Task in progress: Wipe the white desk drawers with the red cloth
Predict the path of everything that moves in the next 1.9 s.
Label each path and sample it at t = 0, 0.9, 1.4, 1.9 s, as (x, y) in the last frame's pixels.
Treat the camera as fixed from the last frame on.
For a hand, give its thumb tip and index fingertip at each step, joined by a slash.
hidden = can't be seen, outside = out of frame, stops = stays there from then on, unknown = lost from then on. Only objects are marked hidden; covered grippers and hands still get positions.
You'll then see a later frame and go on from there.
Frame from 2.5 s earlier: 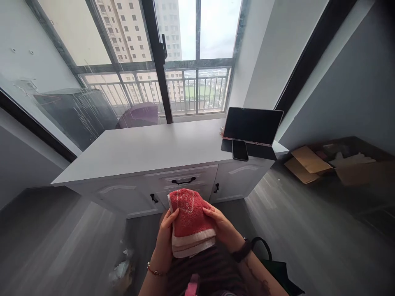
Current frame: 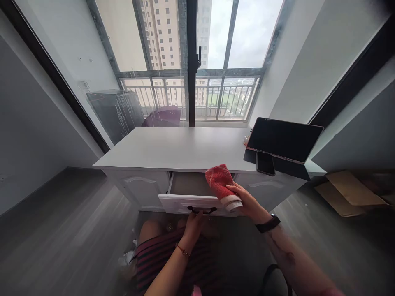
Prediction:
red cloth with white edge: (223, 186) (179, 206) (184, 179) (195, 183)
white drawer with black handle: (199, 206) (202, 225) stops
left hand: (203, 209)/(201, 209) (203, 230)/(202, 229) (203, 232)/(201, 233) (203, 232)/(202, 234)
right hand: (225, 187)/(220, 183) (188, 205)/(181, 207) (188, 181)/(183, 177) (199, 189)/(193, 186)

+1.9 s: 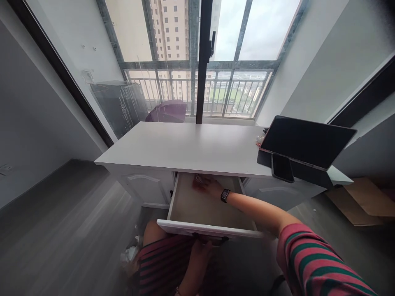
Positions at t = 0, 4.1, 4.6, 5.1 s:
red cloth with white edge: (201, 183) (178, 191) (183, 199) (230, 199)
white drawer with black handle: (209, 234) hidden hidden (209, 203)
right hand: (206, 190)/(199, 187) (185, 203)/(176, 194) (189, 206)/(183, 203) (238, 211)/(228, 203)

